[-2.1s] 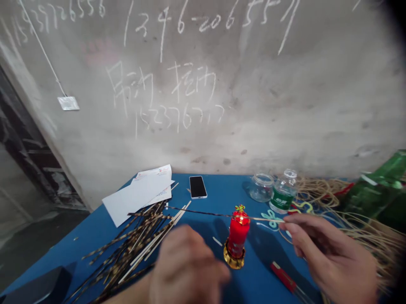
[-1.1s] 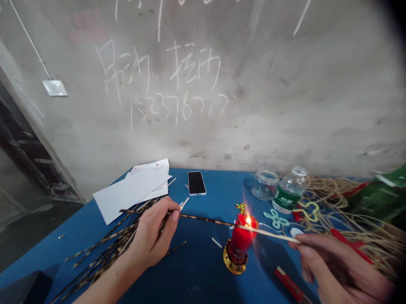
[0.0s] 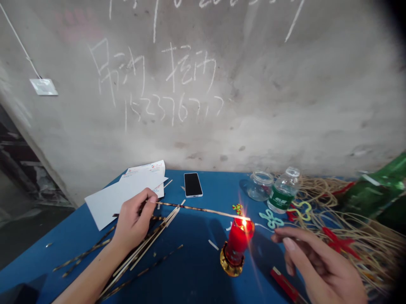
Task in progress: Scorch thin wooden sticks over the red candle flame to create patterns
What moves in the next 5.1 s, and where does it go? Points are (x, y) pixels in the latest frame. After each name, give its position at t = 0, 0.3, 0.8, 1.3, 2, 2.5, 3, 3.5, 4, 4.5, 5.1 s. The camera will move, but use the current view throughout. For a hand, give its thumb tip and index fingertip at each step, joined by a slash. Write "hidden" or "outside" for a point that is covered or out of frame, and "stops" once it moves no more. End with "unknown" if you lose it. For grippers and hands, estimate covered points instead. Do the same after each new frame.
thin scorched wooden stick: (202, 209) (202, 211) (202, 211) (204, 213) (206, 213) (206, 213) (206, 213) (208, 216) (209, 215) stops
left hand: (153, 195)/(153, 209) (154, 195)/(152, 210) (155, 195)/(153, 210) (156, 198)/(155, 212) (157, 198)/(156, 212) (157, 197)/(154, 214) (157, 197)/(154, 214) (158, 198)/(154, 216) (160, 198)/(156, 215) (161, 199)/(157, 214) (163, 199)/(159, 216)

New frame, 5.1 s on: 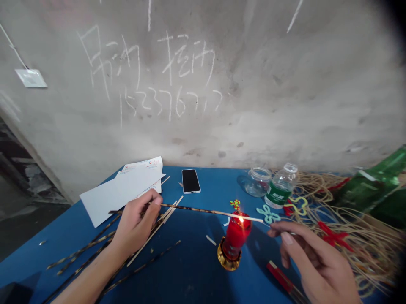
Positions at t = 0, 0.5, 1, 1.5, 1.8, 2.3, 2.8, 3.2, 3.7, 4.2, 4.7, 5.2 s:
thin scorched wooden stick: (210, 211) (214, 212) (215, 214) (224, 224) (221, 217) (209, 200) (212, 214) (210, 213) (210, 214) (209, 215) (202, 211) (201, 211)
left hand: (159, 196)/(155, 213) (161, 197)/(159, 213) (163, 199)/(160, 216) (162, 203)/(162, 220) (159, 200)/(159, 217) (161, 194)/(154, 218) (162, 195)/(152, 219) (160, 194)/(151, 219) (159, 193)/(150, 218) (158, 193)/(149, 217) (154, 190)/(146, 212) (152, 190)/(143, 213)
right hand: (281, 233)/(271, 229) (282, 235)/(271, 229) (280, 234)/(271, 229) (276, 233)/(268, 226) (273, 225)/(266, 219) (271, 226)/(264, 220) (270, 225)/(264, 220) (271, 226)/(264, 220) (271, 224)/(263, 219) stops

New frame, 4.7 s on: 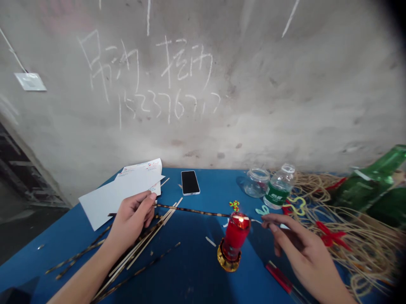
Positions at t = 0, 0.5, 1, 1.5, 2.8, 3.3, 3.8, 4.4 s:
thin scorched wooden stick: (202, 212) (200, 212) (199, 212) (199, 212) (201, 211) (204, 209) (213, 210) (215, 213)
left hand: (154, 192)/(145, 214) (152, 192)/(142, 215) (151, 192)/(142, 214) (151, 191)/(143, 213) (156, 191)/(149, 212) (158, 193)/(152, 212) (166, 200)/(164, 207) (171, 207)/(169, 213)

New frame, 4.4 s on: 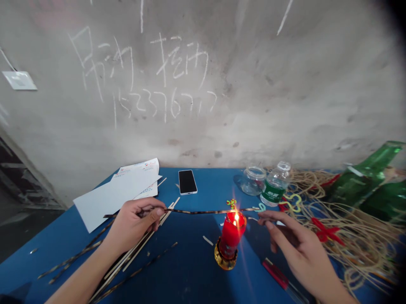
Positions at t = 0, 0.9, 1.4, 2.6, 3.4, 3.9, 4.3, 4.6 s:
thin scorched wooden stick: (211, 212) (212, 215) (213, 214) (214, 215) (222, 225) (223, 219) (223, 217) (222, 216)
left hand: (166, 207)/(165, 213) (169, 213)/(169, 215) (170, 214)/(171, 216) (172, 214)/(174, 218) (176, 223)/(178, 225) (175, 219)/(178, 221) (174, 217)/(177, 220) (174, 216)/(176, 218)
right hand: (267, 221)/(258, 215) (272, 224)/(262, 200) (269, 228)/(259, 204) (269, 217)/(263, 195) (280, 221)/(274, 220) (280, 220)/(274, 216) (277, 219)/(271, 214) (276, 219)/(269, 213)

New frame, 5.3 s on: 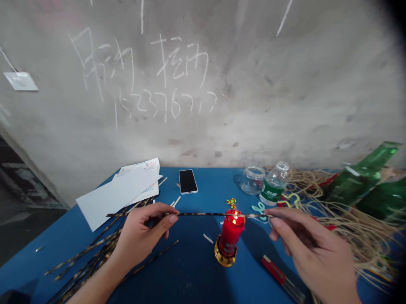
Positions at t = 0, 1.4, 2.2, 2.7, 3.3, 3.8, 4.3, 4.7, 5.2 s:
thin scorched wooden stick: (221, 215) (219, 213) (218, 211) (212, 209) (236, 206) (239, 211) (237, 214) (235, 213) (232, 212)
short charred stick fragment: hidden hidden hidden hidden (184, 208) (180, 221) (178, 230) stops
right hand: (272, 218)/(267, 213) (267, 219)/(262, 214) (266, 220)/(260, 212) (265, 218)/(256, 215) (275, 217)/(269, 214) (277, 220)/(272, 217) (273, 220)/(269, 217) (271, 221)/(266, 216) (267, 220)/(261, 216)

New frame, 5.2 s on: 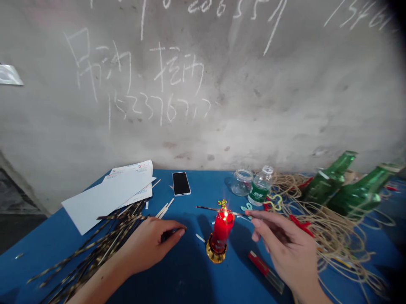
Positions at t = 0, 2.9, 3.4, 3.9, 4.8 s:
left hand: (183, 230)/(187, 232) (122, 211)/(121, 204) (123, 208)/(122, 201) (133, 204)/(134, 197) (157, 215)/(159, 209)

